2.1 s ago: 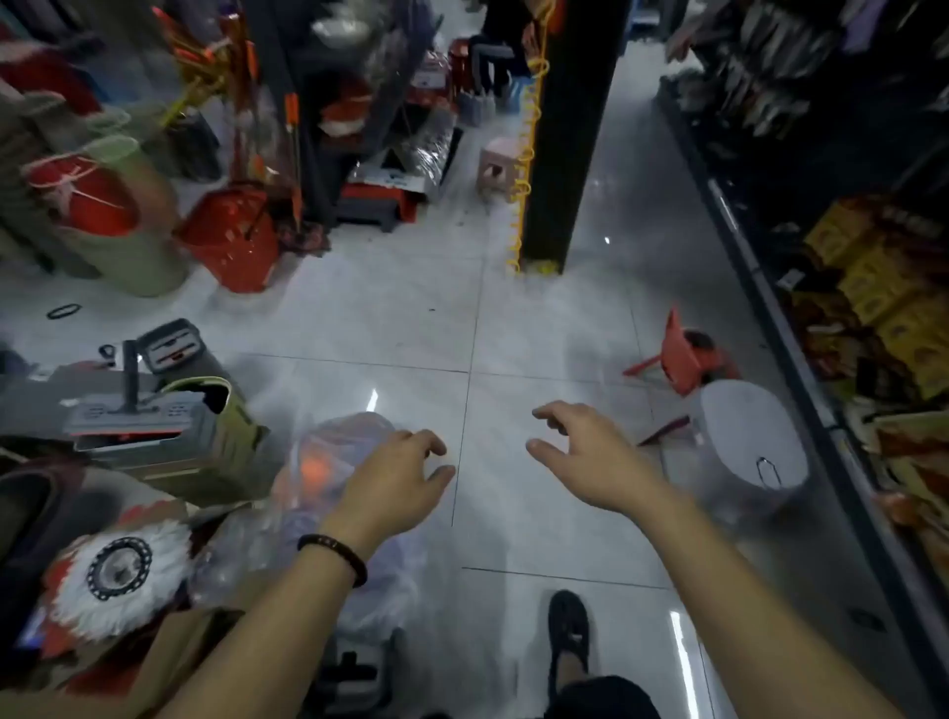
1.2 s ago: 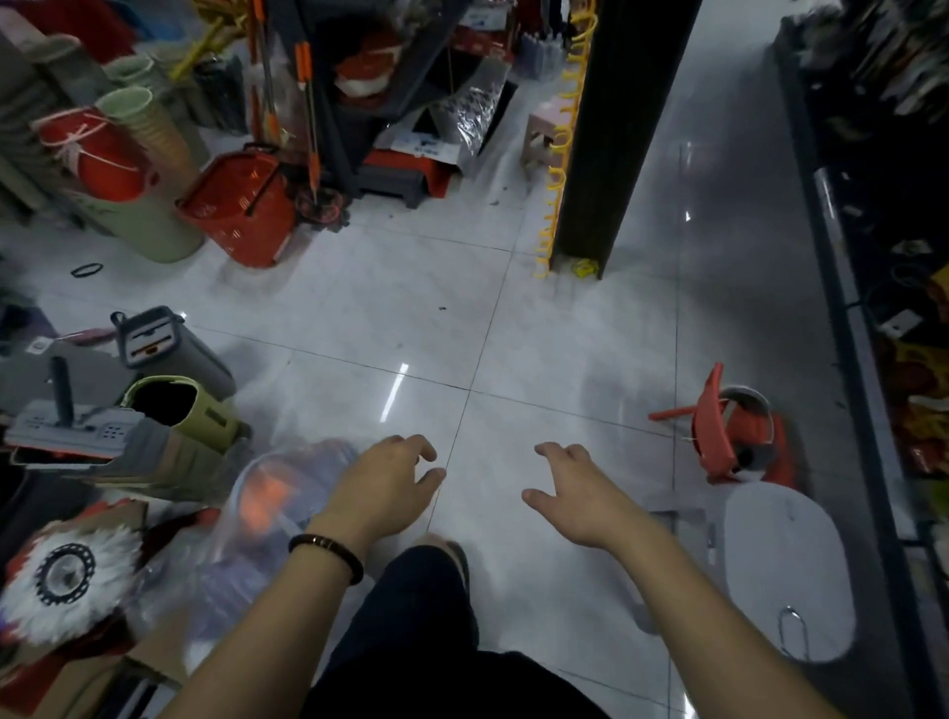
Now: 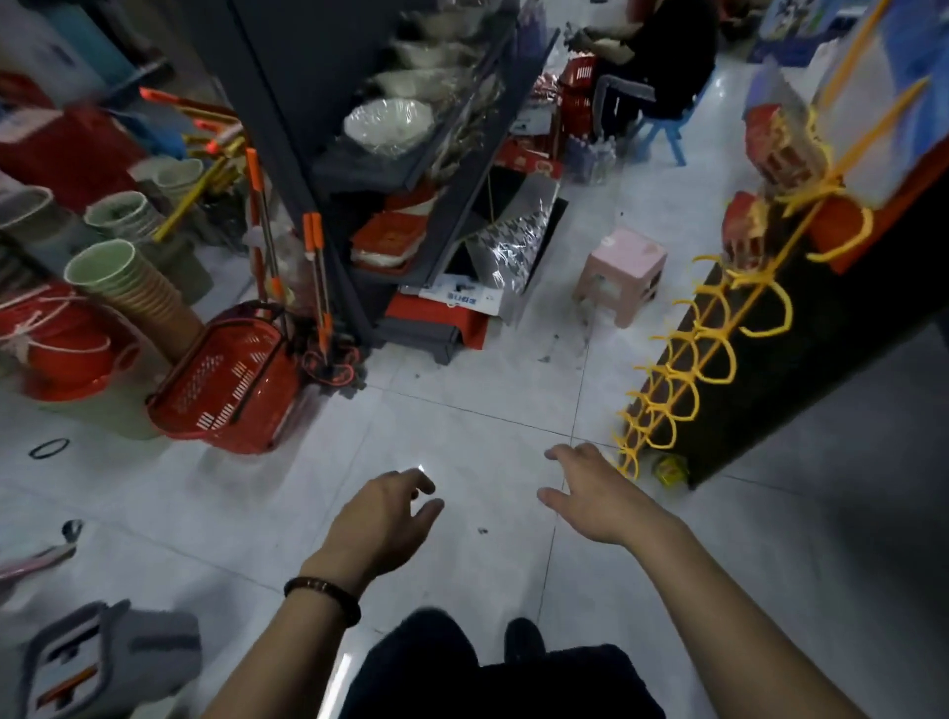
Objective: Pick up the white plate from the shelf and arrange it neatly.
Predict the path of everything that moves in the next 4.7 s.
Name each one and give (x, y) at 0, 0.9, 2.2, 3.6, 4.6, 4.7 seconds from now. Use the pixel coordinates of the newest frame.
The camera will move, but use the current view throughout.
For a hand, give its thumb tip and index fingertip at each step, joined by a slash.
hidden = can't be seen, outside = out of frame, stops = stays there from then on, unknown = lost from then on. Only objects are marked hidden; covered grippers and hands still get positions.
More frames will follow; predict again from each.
white scalloped plate in plastic wrap: (448, 24) (448, 24) (448, 24) (448, 24) (454, 5) outside
left hand: (440, 499)/(432, 489) (477, 198)/(475, 203) (534, 64)/(532, 72) (491, 0)/outside outside outside
right hand: (540, 486)/(549, 452) (541, 213)/(553, 214) (569, 74)/(573, 79) outside outside (480, 2)/outside

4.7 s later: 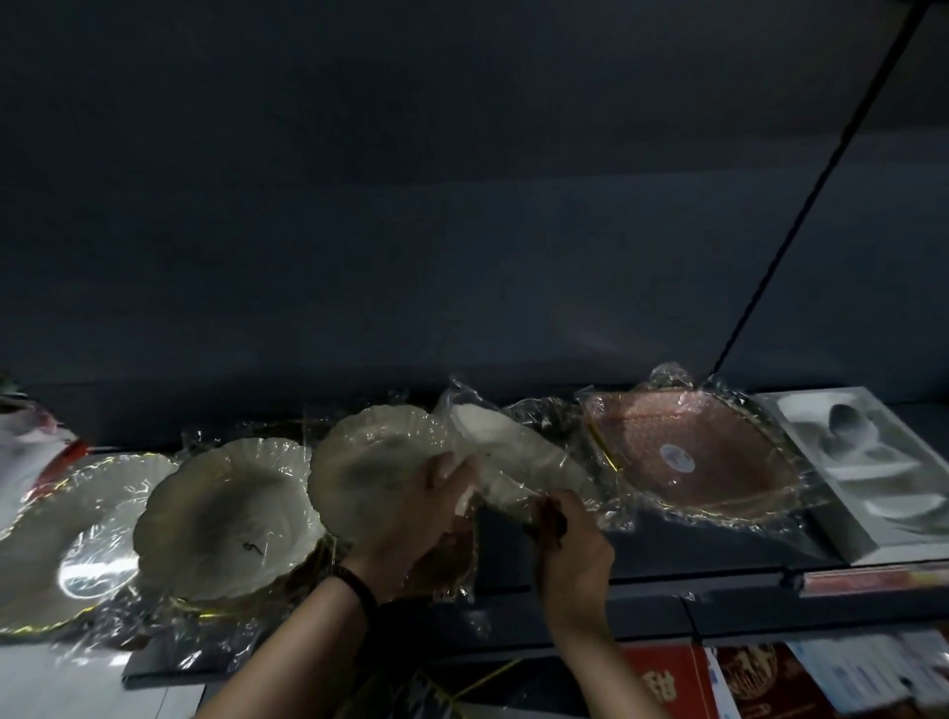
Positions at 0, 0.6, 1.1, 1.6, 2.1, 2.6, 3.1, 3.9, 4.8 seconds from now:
white scalloped plate in plastic wrap: (522, 460) (404, 442) (185, 487) outside (15, 547) (49, 542) (64, 506) (49, 503) (49, 503)
white scalloped plate in plastic wrap: (230, 519) (230, 519) (230, 519) (230, 519) (230, 519) (230, 519) (230, 519) (231, 516) (201, 513)
left hand: (480, 455)/(469, 465) (337, 510)/(345, 488) (62, 590)/(79, 578) outside outside outside (21, 566)/(0, 540) (108, 554)/(127, 543) (88, 567)/(87, 564)
right hand: (547, 521)/(531, 504) (466, 506)/(469, 470) (271, 513)/(277, 486) (2, 593)/(59, 556) outside/(7, 546) (12, 681)/(71, 583) (20, 648)/(88, 546) (189, 614)/(196, 592) (214, 584)/(213, 571)

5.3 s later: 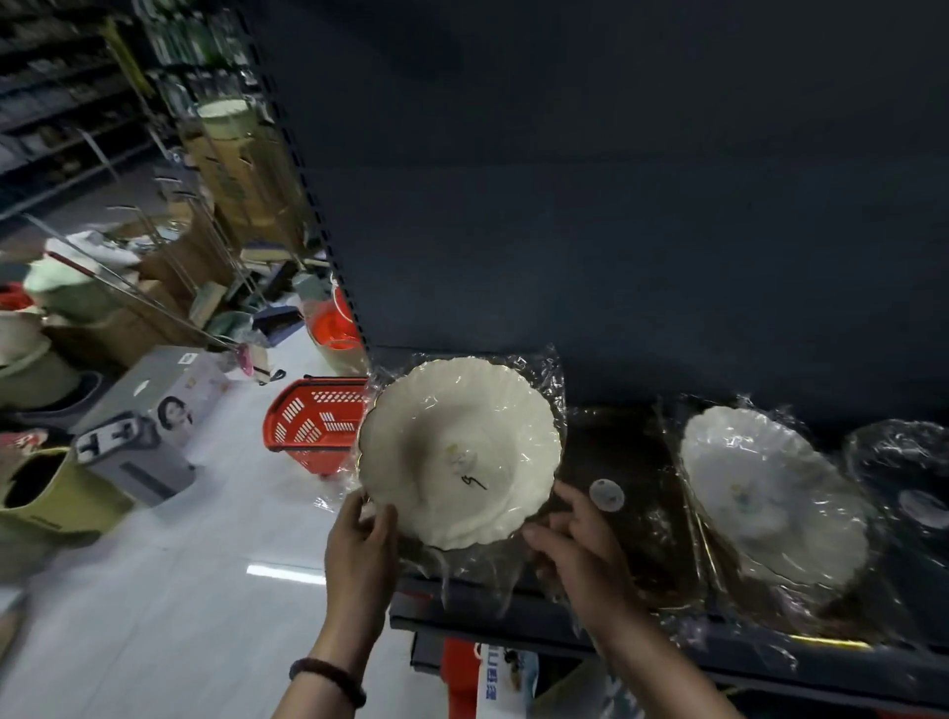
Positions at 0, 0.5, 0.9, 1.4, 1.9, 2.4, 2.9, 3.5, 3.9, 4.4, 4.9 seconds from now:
white scalloped plate in plastic wrap: (460, 452) (440, 464) (439, 467) (434, 464) (431, 464) (431, 464) (431, 464) (431, 464) (431, 464) hidden hidden
white scalloped plate in plastic wrap: (774, 497) (774, 497) (774, 497) (774, 497) (774, 497) (774, 497) (769, 492) (728, 466) (584, 454) (445, 454) (434, 463)
left hand: (389, 509)/(399, 496) (384, 501)/(386, 514) (397, 542)/(381, 504) (401, 541)/(387, 516) (449, 510)/(445, 490) (692, 532)/(668, 518) (722, 520)/(700, 521) (666, 494)/(670, 485) (517, 496)/(519, 499) (371, 500)/(368, 475) (367, 502)/(357, 474)
right hand: (527, 532)/(541, 480) (479, 509)/(480, 492) (476, 521)/(499, 473) (466, 535)/(495, 485) (549, 523)/(549, 495) (850, 571)/(856, 560) (873, 587)/(850, 570) (831, 522)/(832, 519) (667, 509)/(673, 477) (503, 494)/(502, 474) (484, 500)/(511, 462)

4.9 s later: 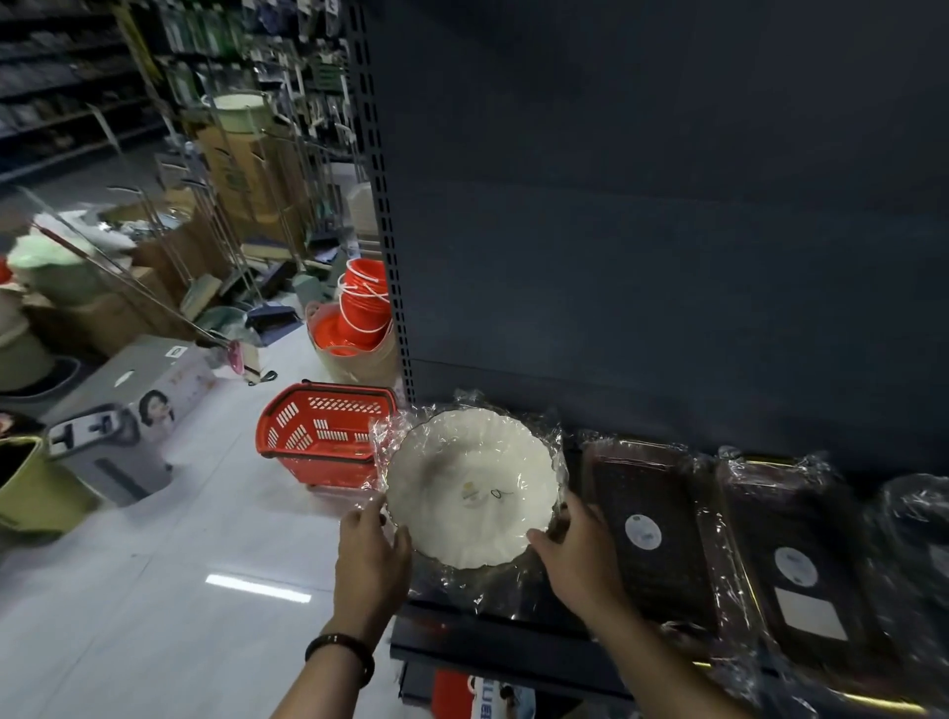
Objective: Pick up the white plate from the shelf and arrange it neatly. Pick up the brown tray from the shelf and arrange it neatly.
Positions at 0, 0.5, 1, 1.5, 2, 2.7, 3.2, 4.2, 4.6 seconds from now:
brown rectangular tray with square label: (801, 574) (801, 574) (801, 574) (801, 574) (796, 570) (735, 535) (645, 536) (636, 538) (600, 524)
left hand: (404, 526)/(394, 494) (410, 529)/(384, 506) (686, 596)/(689, 591) (826, 646)/(840, 645) (803, 651)/(820, 654) (740, 607)/(732, 577) (623, 591)/(632, 584) (631, 593)/(612, 610) (885, 621)/(857, 620)
right hand: (529, 532)/(555, 492) (533, 521)/(549, 487) (771, 591)/(766, 591) outside (941, 675)/(937, 679) (864, 659)/(870, 650) (756, 643)/(760, 639) (750, 628)/(741, 604) outside

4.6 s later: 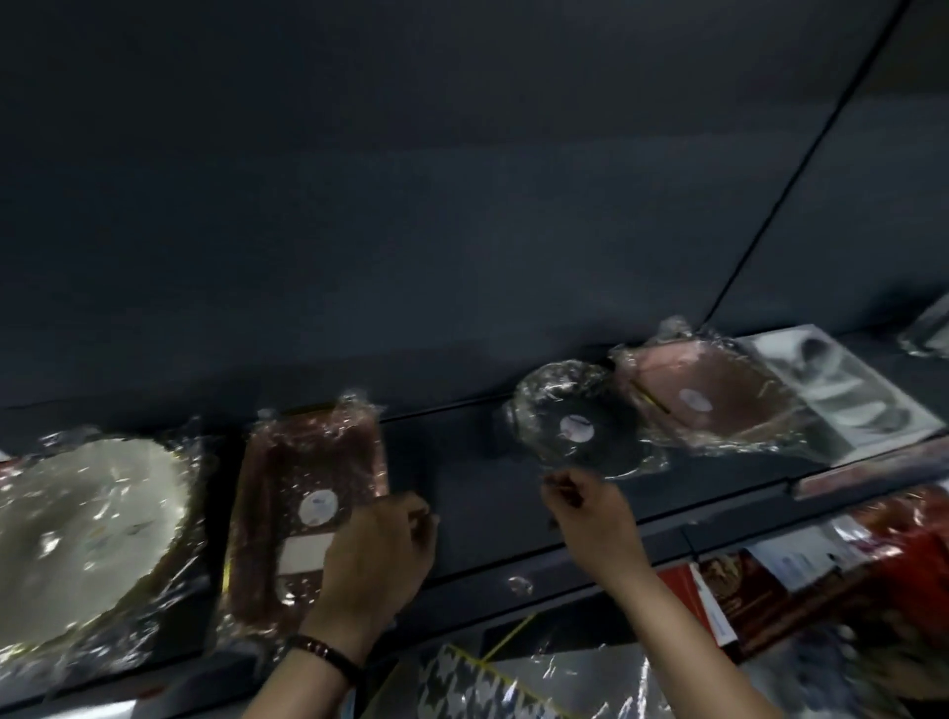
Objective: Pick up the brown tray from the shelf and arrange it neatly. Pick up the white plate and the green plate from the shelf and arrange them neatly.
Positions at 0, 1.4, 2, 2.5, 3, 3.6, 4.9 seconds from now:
pinkish-brown rectangular tray: (707, 393) (703, 392) (507, 422) (346, 486) (314, 506) (316, 504) (331, 496)
left hand: (435, 514)/(425, 521) (633, 439)/(629, 432) (424, 472)/(435, 474) (263, 580)/(260, 566) (226, 601)/(241, 592) (246, 598)/(237, 574) (682, 455)/(680, 460)
right hand: (544, 486)/(540, 494) (727, 432)/(719, 439) (570, 491)/(563, 478) (418, 537)/(411, 544) (374, 541)/(365, 557) (388, 555)/(397, 500) (788, 449)/(784, 462)

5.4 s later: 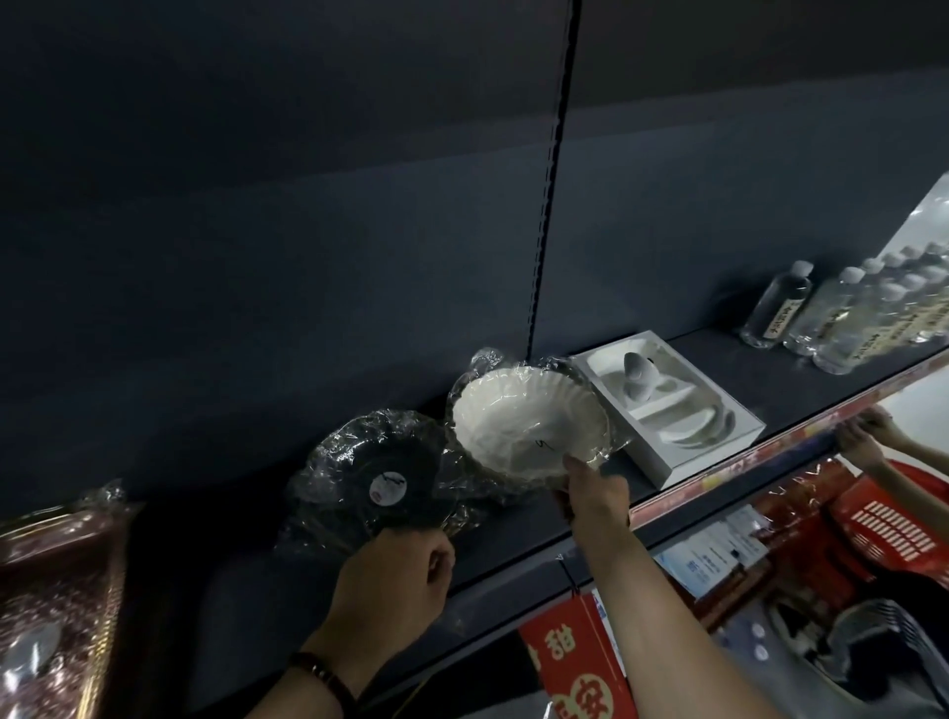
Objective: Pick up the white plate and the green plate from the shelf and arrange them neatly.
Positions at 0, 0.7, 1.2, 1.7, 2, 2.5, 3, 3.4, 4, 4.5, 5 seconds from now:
white scalloped plate in plastic wrap: (529, 424) (533, 389) (348, 464) (32, 591) outside outside outside outside outside hidden hidden
left hand: (452, 555)/(451, 559) (436, 549)/(437, 549) (221, 534)/(221, 517) outside outside outside outside outside (152, 629)/(165, 615) (389, 559)/(384, 517) (399, 560)/(390, 533)
right hand: (563, 460)/(566, 487) (574, 438)/(589, 438) (403, 514)/(414, 493) (94, 631)/(76, 624) outside outside outside outside (285, 562)/(278, 558) (521, 509)/(529, 476) (523, 493)/(525, 488)

